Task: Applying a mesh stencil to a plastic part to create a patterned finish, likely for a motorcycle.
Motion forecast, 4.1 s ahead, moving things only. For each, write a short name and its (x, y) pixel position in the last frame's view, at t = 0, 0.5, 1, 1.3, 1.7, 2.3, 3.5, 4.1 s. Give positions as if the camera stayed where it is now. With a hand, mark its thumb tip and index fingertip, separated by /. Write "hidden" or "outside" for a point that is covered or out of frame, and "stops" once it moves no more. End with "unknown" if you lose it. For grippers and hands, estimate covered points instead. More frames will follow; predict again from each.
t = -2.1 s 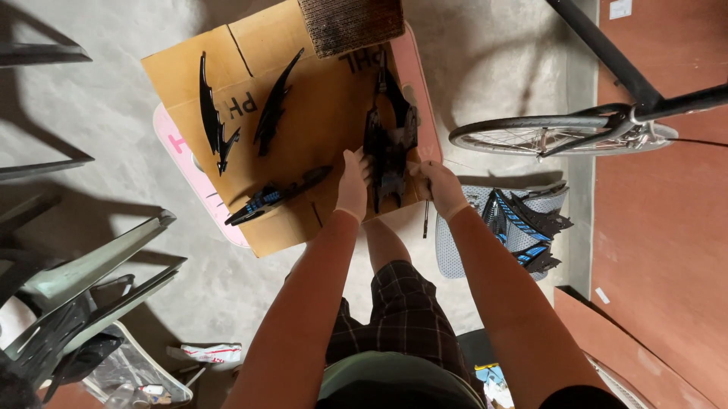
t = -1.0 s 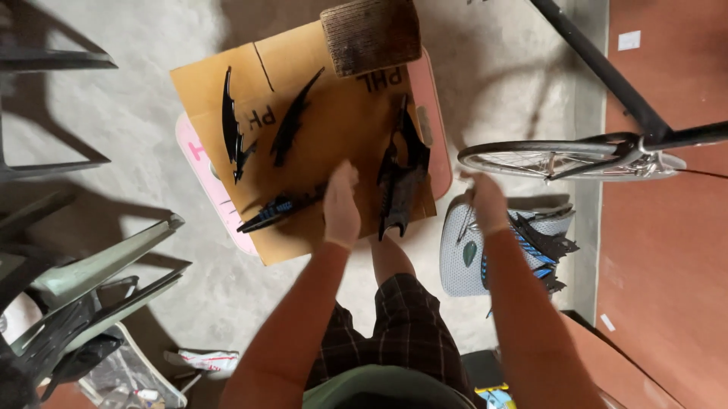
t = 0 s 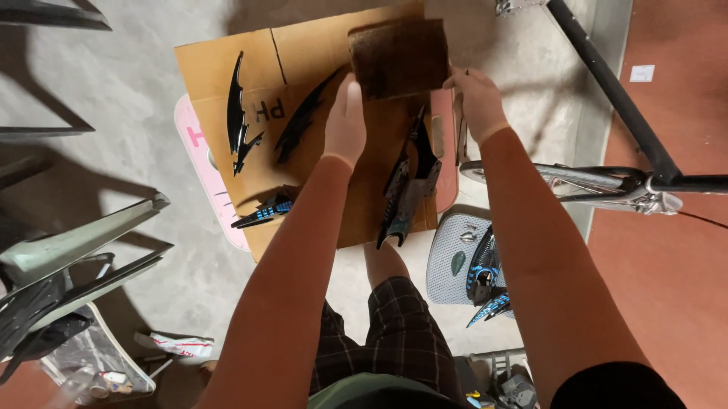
thin stick with alligator clip: (463, 136) (428, 148) (377, 166) (303, 207) (355, 171) (393, 189) (324, 281) (357, 234)
thin stick with alligator clip: hidden hidden (308, 211) (254, 230) (286, 273) (327, 226) (282, 250) (282, 250)
left hand: (352, 84)/(351, 73) (369, 160)/(361, 140) (285, 241)/(289, 212) (243, 259)/(235, 236) (268, 289)/(264, 273) (299, 237)/(306, 225) (301, 278)/(306, 276) (318, 268)/(321, 253)
right hand: (456, 70)/(450, 90) (508, 93)/(499, 100) (389, 152)/(363, 142) (314, 182)/(287, 168) (372, 162)/(352, 143) (409, 179)/(395, 164) (314, 283)/(307, 267) (338, 237)/(341, 228)

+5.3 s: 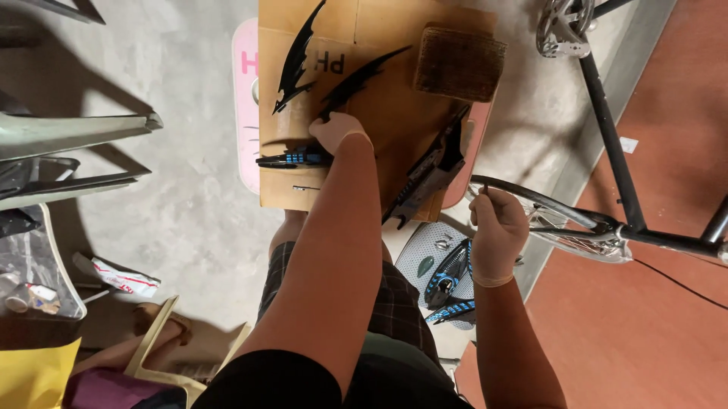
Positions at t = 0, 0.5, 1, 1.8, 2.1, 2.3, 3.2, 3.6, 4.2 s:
black bat-wing plastic part: (356, 80) (358, 78) (356, 82) (362, 78) (363, 75) (362, 74) outside outside outside
thin stick with alligator clip: (486, 193) (492, 192) (493, 185) (497, 189) (493, 183) (490, 183) (472, 245) (408, 288) (279, 353)
left hand: (348, 119)/(327, 109) (347, 125)/(337, 115) (346, 146)/(345, 143) (347, 144)/(345, 142) (344, 135)/(330, 113) (331, 108)/(319, 111) (19, 81)/outside outside outside
right hand: (479, 198)/(480, 188) (482, 198)/(483, 188) (485, 192)/(486, 183) (490, 195)/(490, 185) (487, 194)/(485, 185) (483, 194)/(483, 185) (475, 250)/(460, 252) (406, 292)/(393, 300) (284, 357)/(278, 356)

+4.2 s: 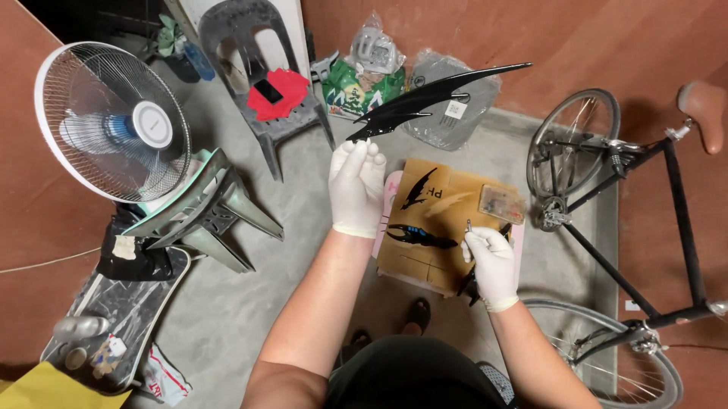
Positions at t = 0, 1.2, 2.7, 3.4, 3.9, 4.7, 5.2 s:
black bat-wing plastic part: (419, 100) (452, 191) (455, 185) (525, 188) (541, 178) (549, 168) (499, 151)
thin stick with alligator clip: (469, 229) (537, 263) (564, 231) (497, 223) (507, 209) (526, 202) (523, 210)
left hand: (361, 143)/(356, 146) (438, 261)/(440, 262) (403, 222)/(399, 221) (470, 222)/(470, 226) (478, 223)/(478, 227) (509, 227)/(507, 232) (487, 210)/(481, 219)
right hand: (470, 235)/(468, 232) (536, 273)/(535, 273) (544, 237)/(540, 227) (468, 228)/(469, 216) (486, 210)/(488, 209) (506, 209)/(504, 208) (520, 218)/(512, 210)

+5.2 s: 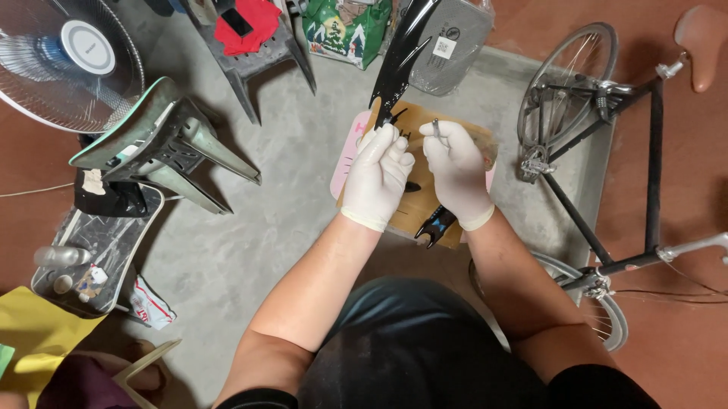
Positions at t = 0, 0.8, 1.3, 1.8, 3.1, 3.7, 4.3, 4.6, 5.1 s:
black bat-wing plastic part: (400, 57) (403, 58) (417, 64) (430, 65) (465, 92) (479, 78) (460, 64) (424, 44) (432, 55)
thin stick with alligator clip: (437, 131) (415, 137) (412, 135) (415, 138) (425, 137) (439, 130) (432, 126) (440, 128) (436, 118)
left hand: (391, 127)/(384, 136) (390, 126)/(387, 138) (391, 131)/(394, 144) (395, 134)/(396, 143) (397, 130)/(397, 129) (409, 123)/(411, 122) (405, 117)/(408, 118) (392, 109)/(398, 111) (398, 114)/(407, 116)
right hand: (433, 139)/(426, 131) (403, 140)/(398, 133) (401, 139)/(396, 137) (401, 141)/(397, 135) (415, 132)/(407, 131) (426, 122)/(422, 127) (424, 121)/(420, 126) (429, 115)/(424, 113) (414, 109)/(414, 101)

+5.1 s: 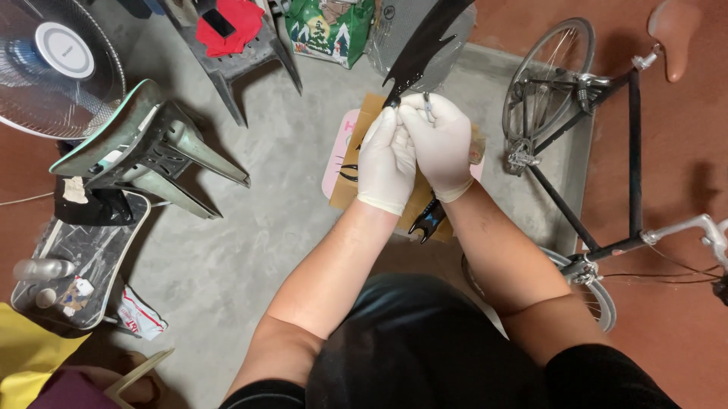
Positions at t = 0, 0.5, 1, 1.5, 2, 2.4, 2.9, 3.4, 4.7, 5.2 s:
black bat-wing plastic part: (423, 48) (425, 45) (439, 45) (447, 61) (376, 134) (354, 163) (352, 162) (344, 158) (298, 149) (302, 152)
thin stick with alligator clip: (429, 110) (429, 107) (440, 102) (466, 113) (426, 174) (406, 190) (404, 188) (399, 176) (364, 196) (365, 204)
left hand: (391, 107)/(400, 109) (398, 107)/(402, 108) (410, 109)/(412, 114) (406, 152)/(405, 138) (290, 126)/(363, 118) (293, 149)/(363, 151) (292, 153)/(359, 152) (279, 151)/(343, 143) (227, 153)/(295, 135) (233, 156)/(304, 141)
right hand: (407, 102)/(406, 94) (413, 101)/(410, 95) (423, 103)/(415, 102) (448, 131)/(451, 135) (415, 184)/(421, 196) (401, 204)/(396, 205) (399, 203)/(395, 202) (407, 168)/(421, 191) (369, 195)/(369, 215) (367, 200)/(366, 220)

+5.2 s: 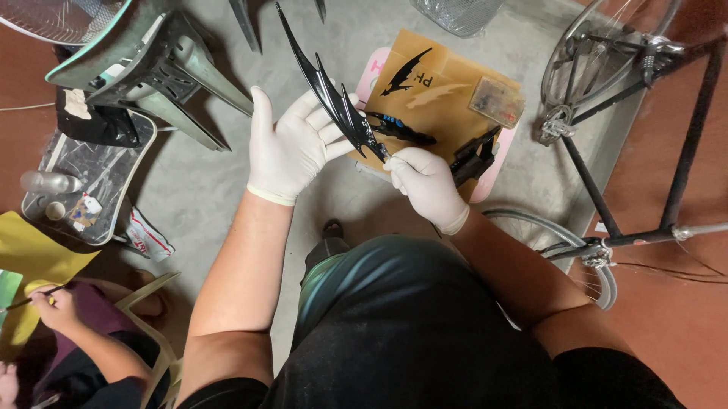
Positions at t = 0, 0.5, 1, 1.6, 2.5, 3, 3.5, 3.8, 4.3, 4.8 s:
black bat-wing plastic part: (330, 94) (330, 96) (335, 93) (344, 97) (341, 92) (347, 95) (347, 93) (347, 93) (346, 90) (341, 84)
thin stick with alligator clip: (391, 162) (391, 168) (404, 185) (405, 184) (407, 189) (409, 195) (409, 195) (409, 193) (405, 190) (399, 187)
left hand: (251, 90)/(335, 81) (252, 88)/(334, 81) (262, 86)/(340, 83) (277, 85)/(350, 85) (274, 84)/(348, 84) (280, 85)/(355, 86) (283, 83)/(358, 85) (286, 80)/(361, 83) (283, 71)/(357, 77) (277, 62)/(351, 72)
right hand: (394, 159)/(391, 181) (392, 164)/(387, 179) (395, 163)/(386, 171) (399, 164)/(392, 175) (396, 163)/(387, 174) (397, 162)/(388, 164) (395, 161)/(388, 162) (397, 162)/(391, 161) (396, 157)/(387, 155) (389, 161)/(382, 156)

